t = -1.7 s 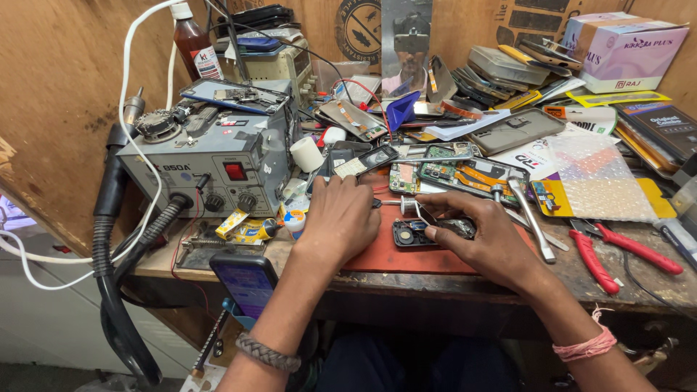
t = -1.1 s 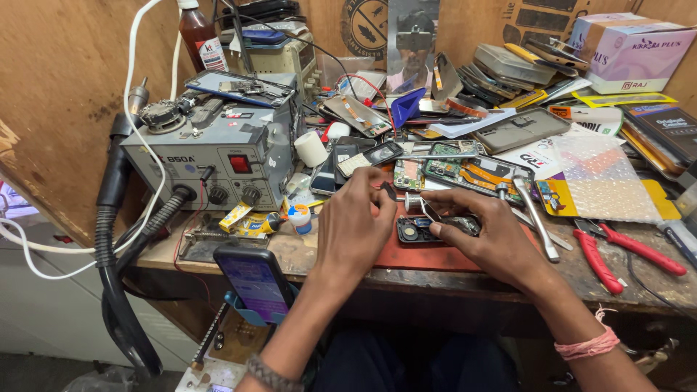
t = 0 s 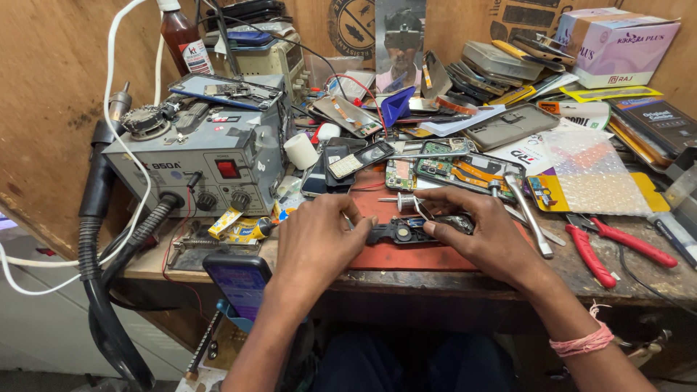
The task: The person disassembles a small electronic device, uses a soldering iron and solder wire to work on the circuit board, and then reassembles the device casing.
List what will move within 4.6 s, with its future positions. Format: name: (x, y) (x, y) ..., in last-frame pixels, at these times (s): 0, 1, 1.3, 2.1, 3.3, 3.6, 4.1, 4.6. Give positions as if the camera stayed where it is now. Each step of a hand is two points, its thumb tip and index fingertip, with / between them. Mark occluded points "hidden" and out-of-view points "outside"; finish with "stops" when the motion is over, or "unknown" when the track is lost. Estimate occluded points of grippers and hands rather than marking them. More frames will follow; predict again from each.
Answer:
left hand: (369, 222)/(355, 225) (382, 226)/(394, 210) (386, 232)/(391, 221) (392, 223)/(381, 222) (396, 205)/(395, 192) (399, 210)/(395, 201) (399, 209)/(394, 197) (398, 212)/(396, 203)

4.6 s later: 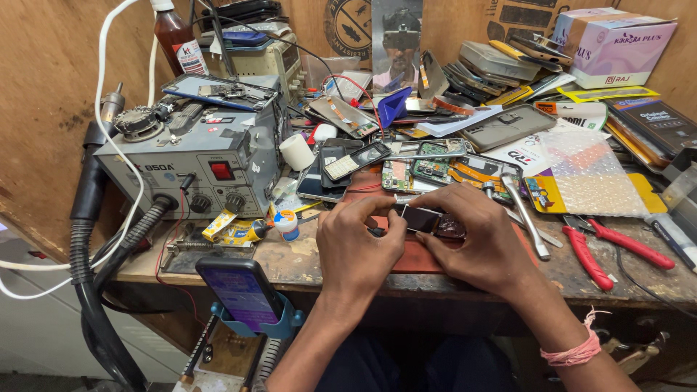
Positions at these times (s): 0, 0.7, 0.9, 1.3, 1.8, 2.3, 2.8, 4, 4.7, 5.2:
small black plastic cover piece: (377, 232) (377, 232) (377, 232) (375, 235) (374, 238) (372, 241) (368, 238) (388, 222) (402, 231) (398, 232)
left hand: (395, 214)/(393, 205) (390, 217)/(388, 196) (390, 218)/(388, 197) (388, 215)/(389, 206) (391, 215)/(392, 206) (366, 252)/(376, 226) (368, 251)/(363, 221) (398, 234)/(395, 205) (402, 240)/(401, 223) (402, 241)/(402, 221)
right hand: (420, 238)/(417, 204) (422, 237)/(414, 204) (421, 238)/(414, 203) (420, 242)/(414, 206) (426, 241)/(419, 212) (427, 239)/(420, 211) (430, 237)/(416, 202) (439, 229)/(423, 194) (433, 232)/(421, 195) (433, 232)/(420, 194)

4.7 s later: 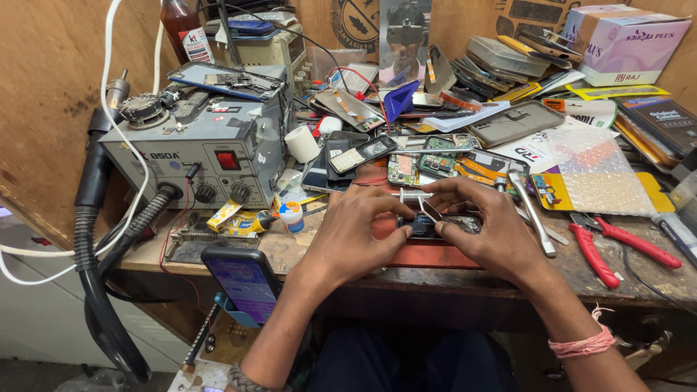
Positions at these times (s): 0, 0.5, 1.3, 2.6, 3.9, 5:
small black plastic cover piece: (415, 223) (410, 223) (413, 224) (389, 212) (384, 222) (376, 222)
left hand: (408, 234)/(408, 217) (409, 236)/(409, 215) (410, 233)/(409, 218) (388, 197)/(377, 203) (373, 233)/(385, 195) (381, 234)/(377, 203)

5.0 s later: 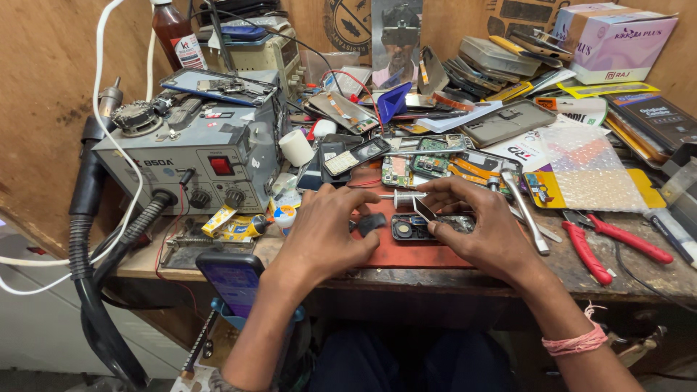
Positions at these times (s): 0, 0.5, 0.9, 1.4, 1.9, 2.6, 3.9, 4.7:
small black plastic cover piece: (371, 224) (374, 223) (403, 219) (410, 225) (408, 225) (377, 214) (410, 221) (408, 223)
left hand: (376, 236)/(372, 206) (372, 233)/(367, 212) (396, 230)/(393, 199) (401, 241)/(397, 207) (403, 239)/(395, 212) (367, 225)/(366, 218) (405, 237)/(400, 216) (408, 235)/(404, 211)

